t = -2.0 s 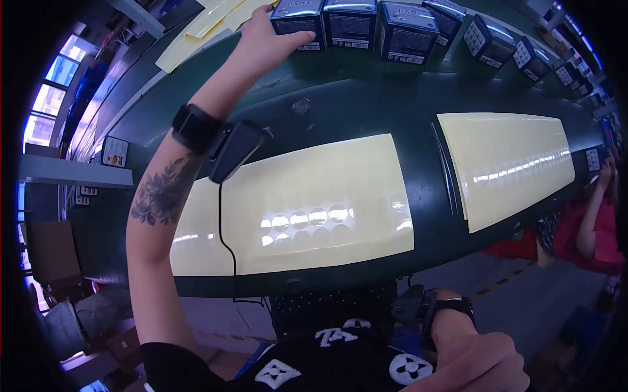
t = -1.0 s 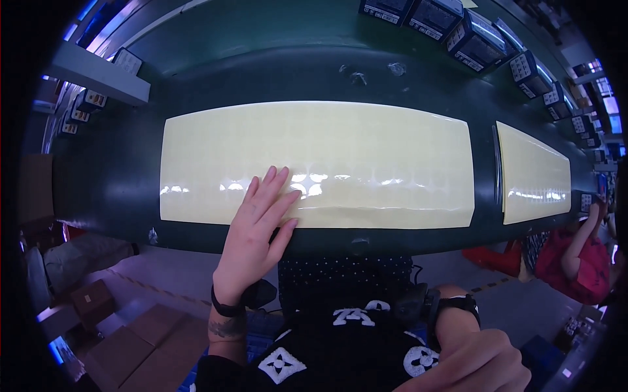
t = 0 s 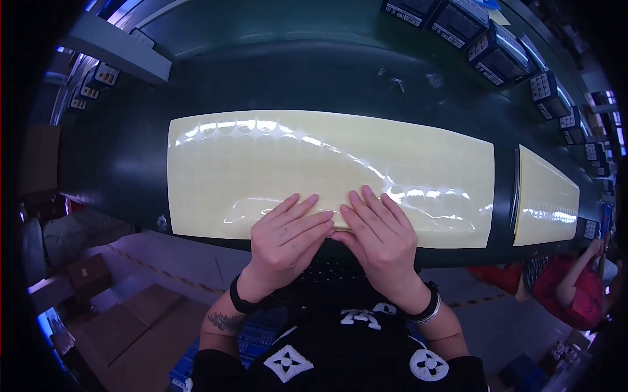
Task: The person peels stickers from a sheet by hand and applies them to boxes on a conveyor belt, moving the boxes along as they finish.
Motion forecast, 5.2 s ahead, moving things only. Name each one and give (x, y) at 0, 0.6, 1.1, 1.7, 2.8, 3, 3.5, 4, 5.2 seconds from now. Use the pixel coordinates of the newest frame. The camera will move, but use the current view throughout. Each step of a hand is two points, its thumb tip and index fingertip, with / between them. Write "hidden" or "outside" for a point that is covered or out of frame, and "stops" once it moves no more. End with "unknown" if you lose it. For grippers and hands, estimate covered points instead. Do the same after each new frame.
yellow sticker sheet: (332, 176) (341, 174) (355, 178) (370, 181) (379, 174) (384, 174) (394, 178) (398, 182) (415, 185)
left hand: (324, 233)/(329, 222) (321, 219)/(317, 207) outside outside (360, 220)/(372, 208) (362, 222)/(372, 212) (434, 54)/(438, 42) (428, 3)/outside (392, 228)/(407, 213)
right hand: (337, 234)/(345, 208) (362, 223)/(355, 200) (358, 234)/(349, 201) (358, 238)/(359, 206) (371, 225)/(380, 202) unknown

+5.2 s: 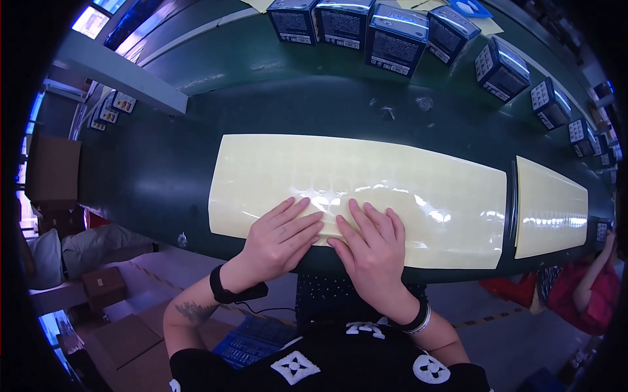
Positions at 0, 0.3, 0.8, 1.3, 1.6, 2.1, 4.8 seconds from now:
yellow sticker sheet: (361, 199) (368, 199) (384, 202) (392, 202) (397, 202) (406, 197) (444, 201)
clear round sticker: hidden hidden (371, 116) (393, 29) (395, 29) hidden hidden
left hand: (311, 238)/(321, 223) (315, 244)/(324, 235) (363, 125)/(366, 112) (396, 36)/(393, 27) (391, 39)/(399, 22) (336, 240)/(353, 216) (444, 36)/(444, 26)
right hand: (334, 241)/(341, 219) (340, 243)/(347, 219) (337, 259)/(359, 218) unknown

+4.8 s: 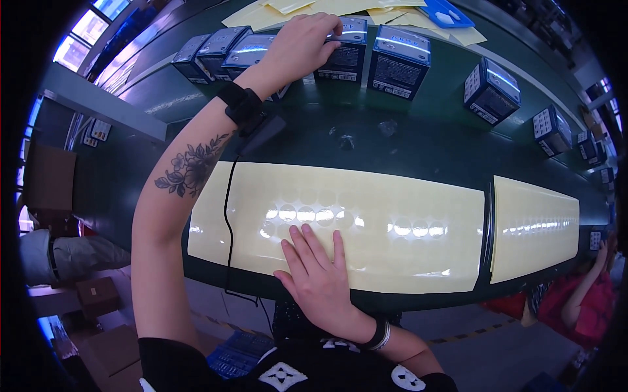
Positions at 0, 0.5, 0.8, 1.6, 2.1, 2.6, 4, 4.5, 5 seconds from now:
yellow sticker sheet: (339, 226) (338, 231) (346, 226) (353, 233) (366, 233) (378, 233) (407, 233) (416, 231) (420, 233)
left hand: (337, 44)/(337, 33) (321, 57)/(327, 39) (247, 234)/(255, 217) (275, 271)/(277, 265) (282, 273)/(286, 264) (286, 281)/(291, 275) (378, 53)/(380, 46) (371, 140)/(401, 99) (319, 272)/(324, 257)
right hand: (279, 273)/(288, 245) (287, 274)/(295, 244) (301, 270)/(307, 244) (319, 274)/(322, 254) (327, 276)/(333, 255) (337, 276)/(343, 253) (360, 277)/(368, 251) (376, 273)/(385, 247) (383, 274)/(389, 253)

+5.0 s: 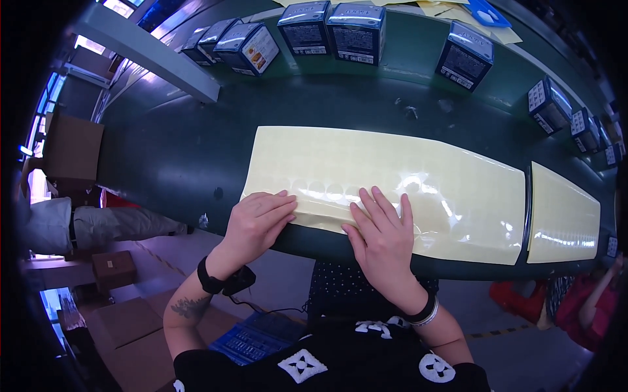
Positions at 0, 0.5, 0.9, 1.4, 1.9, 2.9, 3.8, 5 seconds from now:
yellow sticker sheet: (387, 191) (392, 192) (399, 193) (413, 196) (420, 195) hidden (441, 204) (474, 207)
left hand: (290, 217)/(294, 204) (295, 218)/(297, 210) (301, 219)/(304, 212) (306, 219)/(313, 213) (316, 187)/(312, 177) (447, 48)/(454, 35) (325, 230)/(331, 215) (537, 103)/(536, 96)

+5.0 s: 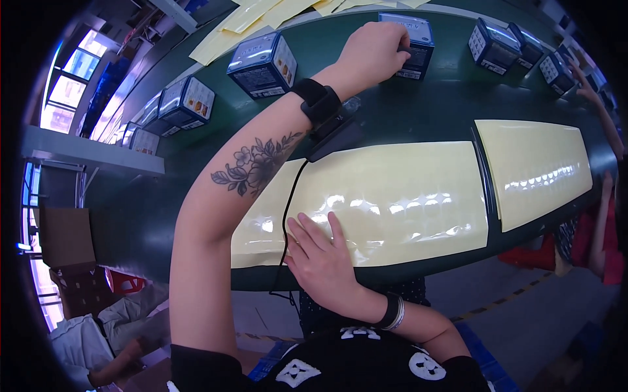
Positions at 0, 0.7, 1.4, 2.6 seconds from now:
yellow sticker sheet: (363, 204) (354, 207) (330, 213) (374, 203)
left hand: (406, 54)/(403, 46) (367, 51)/(375, 33) (226, 267)/(225, 249) (428, 85)/(427, 76)

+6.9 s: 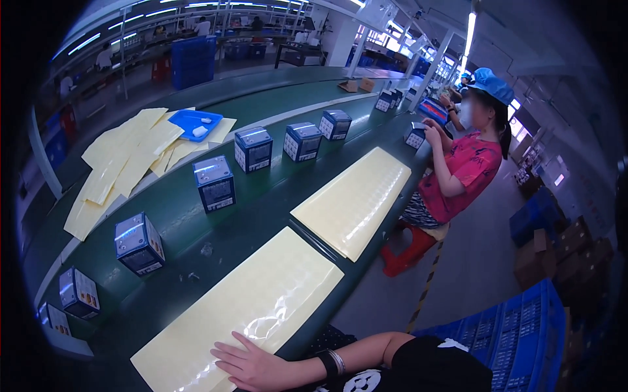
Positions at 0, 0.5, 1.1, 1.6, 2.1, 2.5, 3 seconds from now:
right hand: (232, 379)/(221, 363) (279, 366)/(266, 368) (358, 129)/(334, 106) (344, 103)/(227, 83) (335, 124)/(259, 94) (339, 121)/(271, 96) (338, 116)/(281, 107)

